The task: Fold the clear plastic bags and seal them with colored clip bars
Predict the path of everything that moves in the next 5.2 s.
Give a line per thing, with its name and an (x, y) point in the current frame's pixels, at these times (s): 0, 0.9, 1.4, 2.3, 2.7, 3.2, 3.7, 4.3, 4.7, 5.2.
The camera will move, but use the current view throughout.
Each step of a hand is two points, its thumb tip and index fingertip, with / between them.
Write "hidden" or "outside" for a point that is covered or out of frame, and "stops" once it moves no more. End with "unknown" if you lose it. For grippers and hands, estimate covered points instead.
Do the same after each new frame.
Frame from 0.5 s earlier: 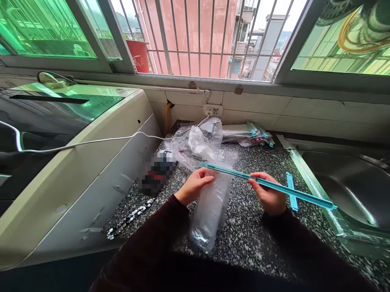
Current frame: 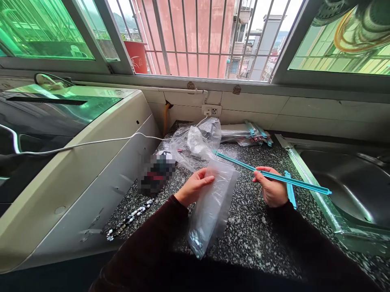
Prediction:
folded clear plastic bag: (212, 207) (211, 207) (212, 206) (214, 209) (216, 209) (216, 209) (215, 209) (209, 208) (208, 218) (208, 216)
long turquoise clip bar: (265, 173) (247, 185) (248, 183) (223, 177) (219, 179) (218, 179) (218, 178) (218, 181) (221, 187) (221, 187)
left hand: (216, 178)/(218, 174) (216, 174)/(218, 178) (215, 173)/(216, 175) (218, 179)/(219, 180) (220, 180)/(220, 181) (220, 180)/(217, 186) (219, 182)/(217, 186) (212, 172)/(208, 180) (221, 181)/(216, 187) (219, 177)/(213, 186)
right hand: (254, 170)/(257, 169) (239, 184)/(241, 181) (243, 187)/(246, 180) (243, 187)/(243, 182) (242, 188)/(243, 184) (242, 188)/(242, 184) (242, 187)/(241, 185) (238, 190)/(239, 179) (232, 196)/(233, 200) (231, 194)/(239, 201)

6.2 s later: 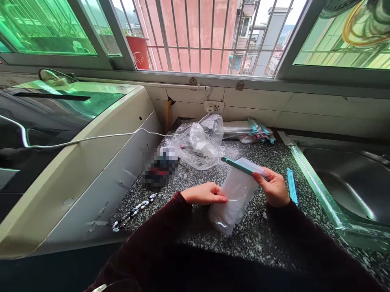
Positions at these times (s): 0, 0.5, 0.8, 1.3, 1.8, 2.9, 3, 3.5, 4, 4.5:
folded clear plastic bag: (235, 195) (221, 202) (219, 199) (249, 147) (247, 122) (244, 127) stops
long turquoise clip bar: (243, 169) (223, 169) (223, 168) (263, 128) (267, 120) (266, 128) stops
thin clear plastic bag: (201, 139) (201, 139) (201, 139) (201, 139) (201, 139) (198, 137) (198, 137) (221, 151) (239, 176) (254, 183)
left hand: (232, 204)/(225, 208) (217, 171)/(221, 169) (218, 171)/(220, 169) (244, 158)/(243, 155) (234, 119)/(233, 115) (186, 151)/(189, 149) (190, 157)/(195, 148) (224, 165)/(212, 148) (216, 160)/(216, 167) (213, 164)/(213, 158)
right hand: (252, 173)/(253, 178) (231, 193)/(233, 197) (237, 184)/(241, 171) (271, 138)/(274, 140) (266, 124)/(269, 127) (205, 147)/(204, 139) (205, 144)/(203, 141) (227, 145)/(232, 153) (272, 170)/(275, 179) (281, 179)/(280, 182)

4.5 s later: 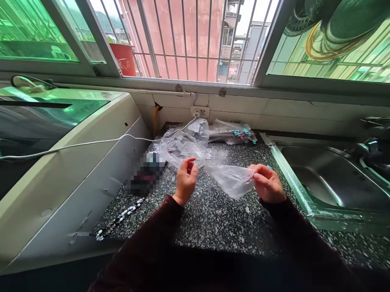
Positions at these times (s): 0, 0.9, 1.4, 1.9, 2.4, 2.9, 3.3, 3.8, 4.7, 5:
thin clear plastic bag: (232, 179) (225, 166) (219, 187) (209, 189) (214, 192) (216, 197) (206, 193) (190, 195) (211, 205) (217, 214)
left hand: (197, 165)/(198, 160) (193, 169)/(196, 169) (185, 192)/(188, 193) (178, 206)/(182, 207) (165, 211)/(164, 211) (199, 186)/(193, 187) (178, 177)/(173, 183) (162, 176)/(160, 182) (195, 213)/(194, 216) (210, 214)/(206, 220)
right hand: (254, 174)/(254, 177) (263, 165)/(263, 167) (249, 178)/(250, 178) (219, 172)/(222, 177) (238, 171)/(241, 175) (235, 175)/(237, 177) (240, 169)/(240, 166) (227, 184)/(225, 186) (230, 236)/(228, 241) (217, 228)/(216, 225)

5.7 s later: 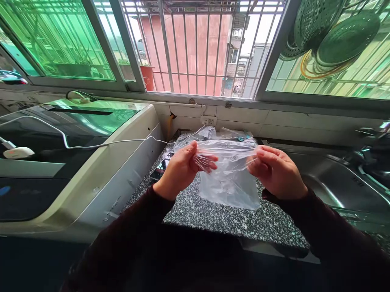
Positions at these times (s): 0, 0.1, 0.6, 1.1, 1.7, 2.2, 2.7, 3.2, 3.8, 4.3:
thin clear plastic bag: (228, 172) (228, 174) (210, 196) (225, 200) (218, 199) (210, 207) (221, 188) (220, 188) (222, 200) (222, 203)
left hand: (196, 139)/(204, 154) (196, 137)/(199, 150) (207, 149)/(206, 157) (222, 178)/(216, 180) (205, 179)/(201, 185) (218, 175)/(220, 173) (216, 160)/(216, 145) (218, 159)/(218, 161) (211, 194)/(211, 196) (214, 208)/(213, 202)
right hand: (255, 151)/(265, 165) (252, 146)/(262, 160) (226, 170)/(231, 178) (226, 166)/(231, 174) (238, 173)/(244, 179) (227, 174)/(229, 171) (234, 155)/(235, 155) (233, 189)/(233, 191) (238, 189)/(235, 190) (242, 193)/(235, 191)

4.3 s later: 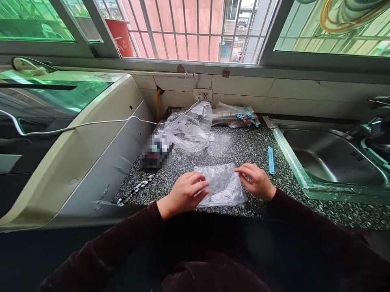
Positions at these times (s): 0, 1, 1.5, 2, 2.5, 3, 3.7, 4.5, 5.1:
thin clear plastic bag: (219, 186) (220, 185) (218, 174) (219, 180) (216, 186) (218, 188) (215, 192) (218, 193) (214, 166)
left hand: (210, 192)/(210, 186) (207, 168)/(208, 163) (210, 164)/(209, 165) (212, 166)/(212, 167) (216, 207)/(220, 194) (208, 198)/(208, 193) (220, 210)/(219, 187) (220, 183)/(219, 177) (218, 155)/(213, 160)
right hand: (240, 174)/(233, 173) (228, 164)/(230, 161) (226, 162)/(226, 163) (231, 169)/(229, 160) (230, 179)/(231, 182) (238, 188)/(231, 186) (225, 187)/(229, 190) (232, 180)/(235, 181) (222, 159)/(223, 162)

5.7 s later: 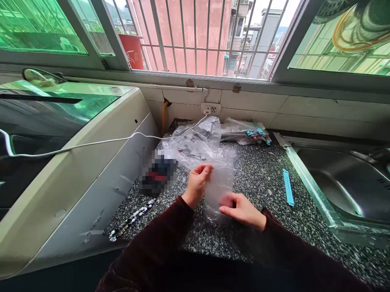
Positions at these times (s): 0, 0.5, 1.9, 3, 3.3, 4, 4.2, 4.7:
thin clear plastic bag: (219, 191) (222, 204) (219, 199) (214, 201) (210, 199) (216, 198) (212, 200) (211, 200)
short blue clip bar: (288, 187) (288, 187) (287, 186) (226, 186) (220, 179) (227, 180) (228, 178) (225, 181)
left hand: (213, 165)/(211, 168) (225, 176)/(222, 182) (227, 183)/(222, 187) (222, 180)/(221, 186) (217, 171)/(215, 178) (223, 181)/(222, 183) (221, 182)/(222, 181) (212, 168)/(219, 183)
right hand: (218, 210)/(221, 210) (231, 192)/(227, 187) (280, 187)/(290, 194) (234, 188)/(234, 197) (239, 188)/(239, 187) (238, 190)/(237, 190) (240, 189)/(238, 188) (240, 190)/(235, 187)

